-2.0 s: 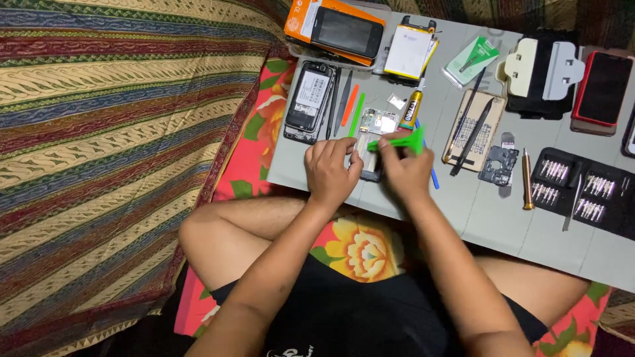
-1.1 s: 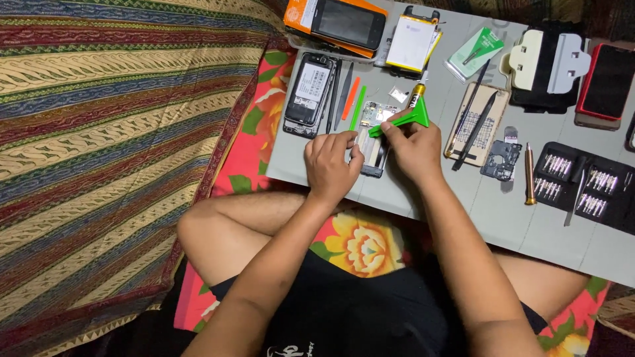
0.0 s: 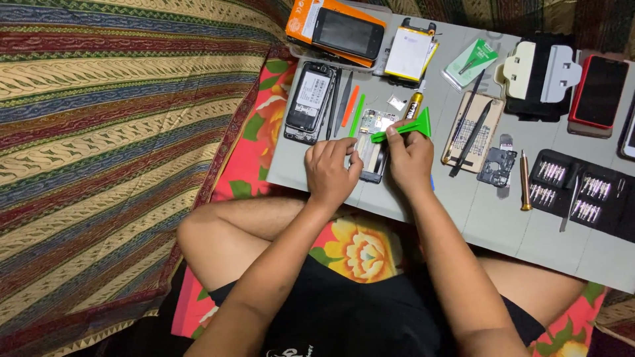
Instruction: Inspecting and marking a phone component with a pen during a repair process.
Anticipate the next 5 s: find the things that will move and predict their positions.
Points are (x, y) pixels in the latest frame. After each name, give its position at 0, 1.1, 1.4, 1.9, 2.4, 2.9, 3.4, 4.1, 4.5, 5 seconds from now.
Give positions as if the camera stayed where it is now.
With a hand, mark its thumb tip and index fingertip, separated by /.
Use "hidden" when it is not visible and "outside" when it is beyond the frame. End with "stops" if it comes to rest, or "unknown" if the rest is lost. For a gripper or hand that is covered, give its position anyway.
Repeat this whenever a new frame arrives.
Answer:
green plastic scraper tool: (408, 127) (400, 135) (402, 137) (399, 139) (397, 142) (396, 143) (396, 142) (402, 141) stops
right hand: (393, 138)/(391, 138) (383, 140)/(384, 138) (387, 139)/(386, 139) (383, 142)/(382, 141) (380, 147)/(380, 146) (378, 147)/(379, 146) (379, 145)/(380, 145) (388, 141)/(386, 140) stops

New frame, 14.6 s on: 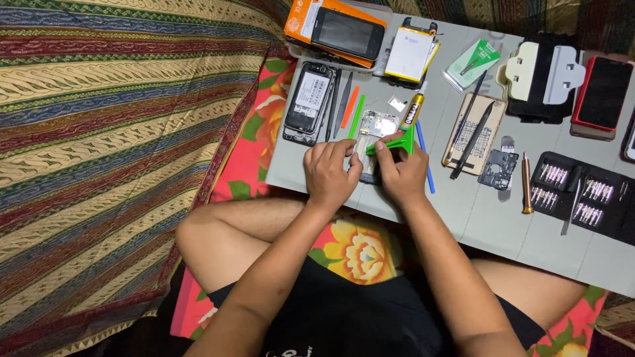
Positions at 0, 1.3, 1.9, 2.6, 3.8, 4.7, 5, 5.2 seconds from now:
green plastic scraper tool: (396, 143) (396, 143) (395, 142) (397, 141) (400, 139) (393, 137) (386, 133) (390, 130)
left hand: (352, 154)/(354, 145) (352, 154)/(355, 144) (353, 154)/(355, 144) (352, 154)/(354, 145) (346, 160)/(348, 148) (345, 150)/(347, 139) (345, 146)/(345, 134) (345, 145)/(346, 132)
right hand: (379, 142)/(380, 142) (380, 143)/(379, 143) (380, 144)/(377, 144) (381, 142)/(380, 143) (383, 142)/(383, 141) (376, 137)/(376, 139) (369, 133)/(372, 132) (373, 131)/(375, 131)

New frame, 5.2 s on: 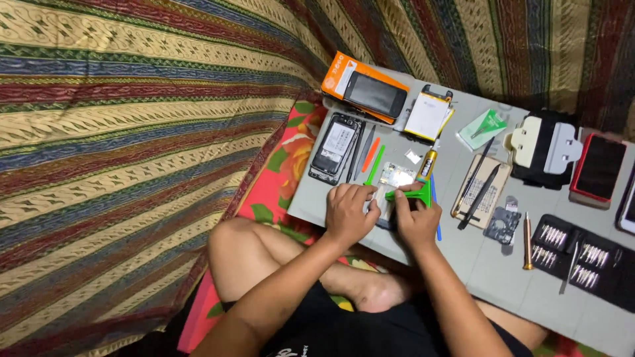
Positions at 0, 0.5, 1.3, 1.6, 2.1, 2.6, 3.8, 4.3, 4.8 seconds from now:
left hand: (373, 202)/(376, 192) (373, 204)/(377, 193) (356, 270)/(351, 268) (364, 253)/(357, 252) (359, 249)/(349, 248) (350, 263)/(341, 252) (388, 237)/(376, 199) stops

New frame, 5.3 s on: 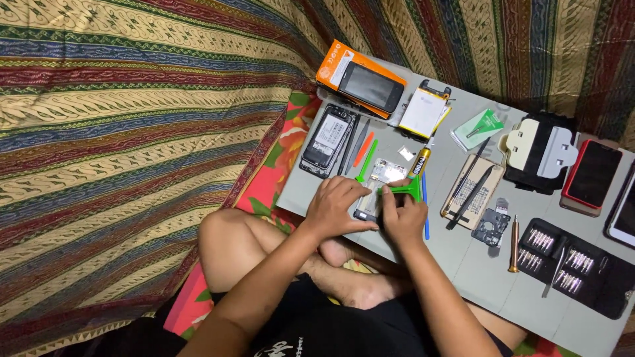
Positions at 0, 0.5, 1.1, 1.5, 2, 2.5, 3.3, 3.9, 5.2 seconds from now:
green plastic scraper tool: (405, 189) (405, 189) (407, 190) (409, 180) (408, 173) (405, 169) (412, 165) (401, 164) (407, 166)
right hand: (386, 188)/(389, 188) (384, 188)/(389, 186) (386, 187)/(391, 184) (389, 186)/(395, 181) (387, 183)/(392, 175) (385, 183)/(387, 175) (393, 177)/(393, 171) (386, 179)/(386, 173) (388, 177)/(388, 173)

